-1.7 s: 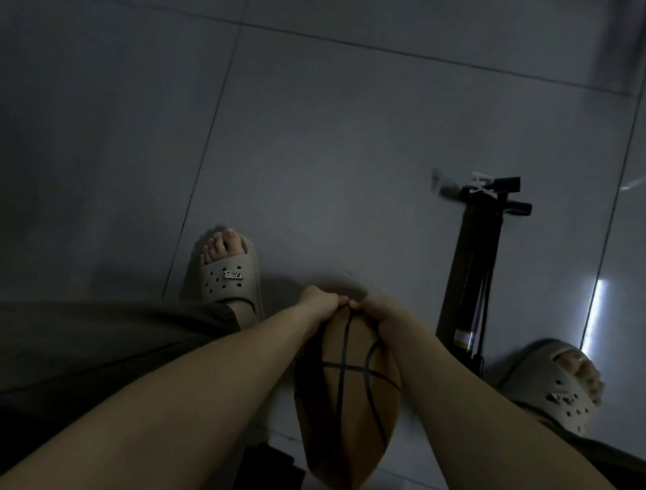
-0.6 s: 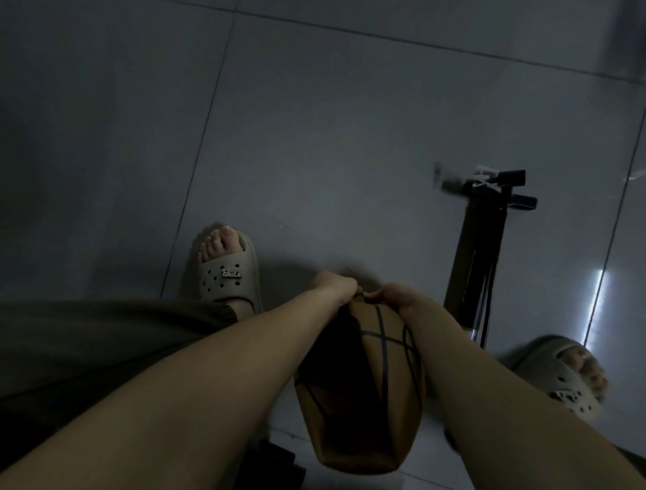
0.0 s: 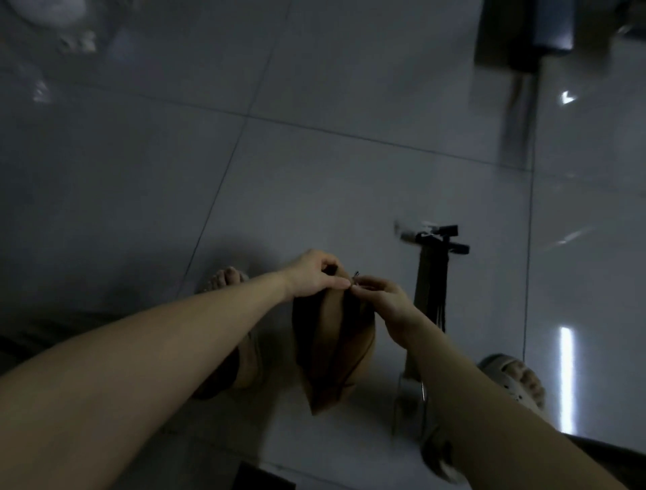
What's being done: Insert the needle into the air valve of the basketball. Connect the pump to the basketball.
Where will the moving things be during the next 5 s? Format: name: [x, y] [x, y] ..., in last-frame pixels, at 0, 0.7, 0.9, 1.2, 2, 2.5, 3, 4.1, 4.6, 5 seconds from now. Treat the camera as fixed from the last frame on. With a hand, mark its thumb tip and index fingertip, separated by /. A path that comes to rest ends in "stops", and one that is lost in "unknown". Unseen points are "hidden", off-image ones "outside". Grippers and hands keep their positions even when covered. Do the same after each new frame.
deflated orange basketball: [334, 338] [317, 256] [317, 254] [309, 248] [313, 265] stops
black hand pump with hose: [436, 298] [433, 305] [432, 304] [427, 315] [361, 340] [388, 317] [435, 325] [522, 242] [438, 224] [453, 211]
small metal inflation needle: [355, 276] [371, 284] stops
left hand: [350, 281]/[347, 278] [374, 265]/[380, 240] [368, 264]/[372, 245] [358, 266]/[363, 236] [392, 278]/[394, 255] [424, 263]/[417, 242] [397, 262]/[383, 251] [472, 176]/[461, 188] [444, 221]/[445, 195] [408, 159]/[432, 133]
right hand: [351, 289]/[347, 285] [426, 279]/[433, 270] [428, 287]/[440, 280] [430, 286]/[433, 292] [381, 293]/[375, 301] [411, 264]/[386, 272] [476, 265]/[447, 272] [539, 217]/[570, 204] [446, 225]/[452, 217] [436, 262]/[422, 278]

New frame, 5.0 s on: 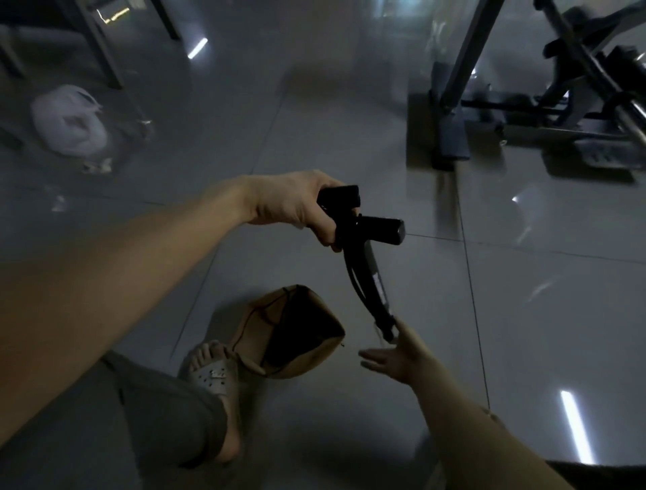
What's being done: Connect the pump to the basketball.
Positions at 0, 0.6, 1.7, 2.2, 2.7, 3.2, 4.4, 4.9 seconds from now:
black hand pump with hose: [365, 271] [390, 318] [401, 356] [399, 325] [390, 334] [389, 358] [395, 367] [396, 365]
left hand: [334, 241]/[347, 226] [371, 301]/[395, 290] [411, 335]/[406, 321] [334, 276]/[340, 285] [336, 279]/[334, 285] [344, 299]/[345, 302] [360, 321]/[358, 333] [354, 329]/[353, 314]
right hand: [389, 317]/[383, 333] [413, 348]/[406, 343] [423, 333]/[415, 342] [411, 288]/[413, 300] [401, 274]/[409, 284] [402, 316]/[402, 317] [374, 318]/[367, 330] [355, 333]/[358, 313]

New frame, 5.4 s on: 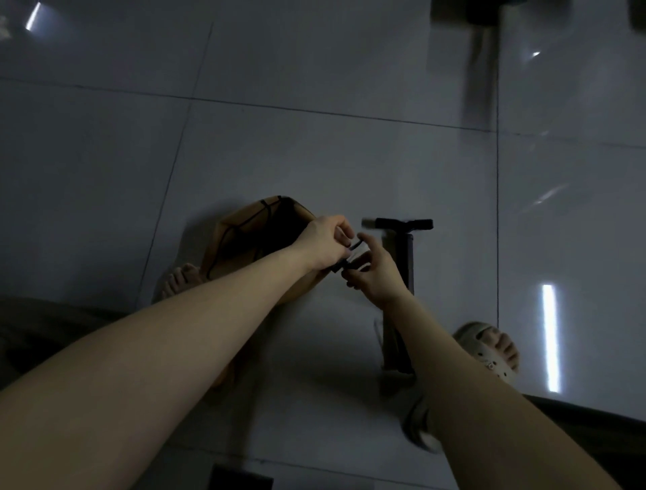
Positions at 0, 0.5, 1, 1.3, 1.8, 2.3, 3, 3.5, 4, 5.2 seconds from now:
deflated orange basketball: [266, 245] [276, 250] [276, 280] [277, 285] [279, 285] [278, 288] [277, 288] [276, 289] [276, 292] [272, 305]
black hand pump with hose: [403, 288] [409, 299] [396, 305] [397, 308] stops
left hand: [349, 253]/[352, 237] [332, 273]/[314, 273] [328, 273]/[318, 270] [323, 271]/[320, 259] [324, 272]/[318, 248] [326, 274]/[319, 249] [329, 271]/[321, 252] [336, 269]/[319, 270] [325, 275]/[316, 255] [322, 274]/[348, 248]
right hand: [346, 271]/[359, 235] [360, 264]/[387, 248] [346, 254]/[373, 248] [346, 259]/[368, 250] [346, 257]/[371, 241] [346, 262]/[370, 240] [347, 258]/[351, 242] [349, 262]/[350, 247] [344, 261]/[349, 247] [344, 272]/[356, 243]

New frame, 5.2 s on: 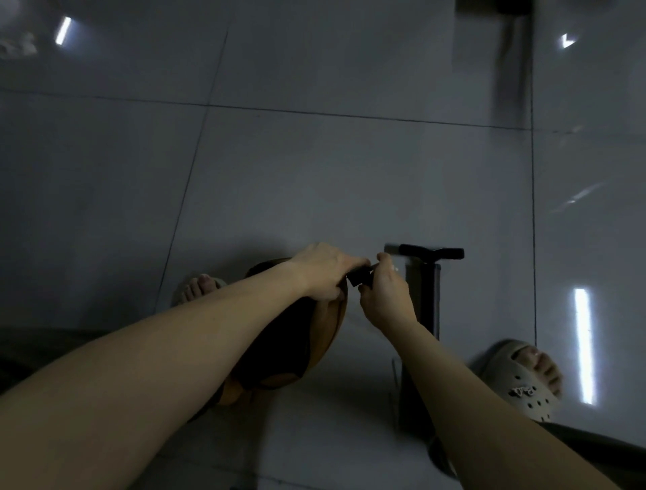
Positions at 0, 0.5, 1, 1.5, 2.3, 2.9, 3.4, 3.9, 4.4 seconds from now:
deflated orange basketball: [290, 321] [288, 324] [287, 324] [285, 325] [285, 321] [270, 266] [267, 271] [260, 278] [260, 278]
black hand pump with hose: [425, 328] [425, 329] [424, 330] [422, 331] [418, 333] [400, 323] [448, 277] [389, 336] [369, 312]
left hand: [342, 287]/[369, 259] [339, 288]/[362, 259] [337, 287]/[361, 261] [339, 285]/[362, 253] [337, 280]/[357, 245] [320, 231]/[338, 224] [326, 218]/[325, 195] [367, 306]/[372, 287] [337, 274]/[352, 278]
right hand: [366, 285]/[378, 254] [360, 292]/[381, 271] [360, 287]/[381, 279] [358, 284]/[379, 284] [371, 257]/[388, 272] [399, 306]/[415, 303] [431, 271]/[454, 259] [403, 345]/[409, 331] [405, 327]/[402, 320]

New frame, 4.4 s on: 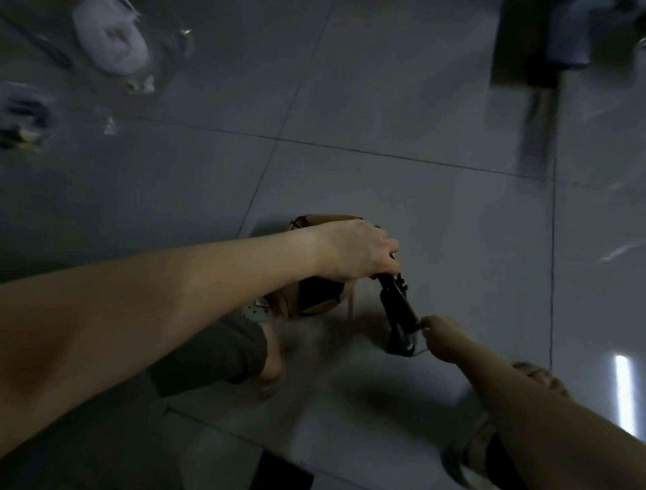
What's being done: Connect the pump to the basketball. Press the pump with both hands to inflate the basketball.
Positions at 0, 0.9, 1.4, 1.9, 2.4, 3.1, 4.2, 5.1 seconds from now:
deflated orange basketball: [315, 270] [315, 270] [315, 270] [315, 270] [315, 270] [315, 270] [315, 270] [322, 258]
black hand pump with hose: [398, 311] [403, 359] [410, 351] [468, 391] [458, 378] [483, 316] [458, 345] [437, 322]
left hand: [379, 266]/[390, 272] [380, 316]/[399, 328] [388, 310]/[402, 311] [488, 379]/[481, 359] [459, 352]/[454, 342] [509, 253]/[495, 237] [450, 264]/[490, 233] [365, 284]/[347, 287]
right hand: [427, 335]/[424, 331] [438, 405]/[453, 389] [448, 373]/[459, 366] [541, 406]/[533, 396] [498, 376]/[491, 358] [547, 271]/[555, 264] [480, 275]/[508, 284] [446, 305]/[455, 301]

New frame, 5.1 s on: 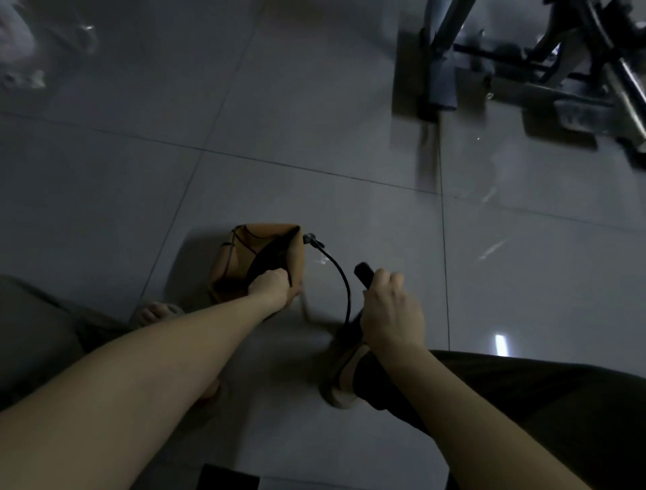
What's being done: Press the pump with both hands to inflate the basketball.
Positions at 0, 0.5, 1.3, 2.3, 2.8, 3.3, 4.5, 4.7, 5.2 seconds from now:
deflated orange basketball: [258, 264] [256, 273] [262, 298] [264, 298] [265, 308] [269, 305] [268, 348] stops
black hand pump with hose: [363, 308] [368, 315] [371, 318] [370, 319] [364, 316] [366, 319] [390, 318] [390, 311] [369, 334]
left hand: [301, 285]/[284, 289] [280, 284]/[276, 294] [292, 317]/[291, 322] [300, 319]/[299, 301] [293, 348]/[310, 291] [308, 333]/[317, 286] [373, 265]/[378, 263] [374, 254]/[386, 246] [363, 310]/[370, 293]
right hand: [370, 293]/[376, 289] [383, 279]/[392, 272] [389, 275]/[396, 243] [388, 289]/[392, 240] [383, 310]/[384, 258] [384, 302]/[379, 254] [429, 300]/[415, 282] [429, 285]/[431, 251] [381, 325]/[390, 301]

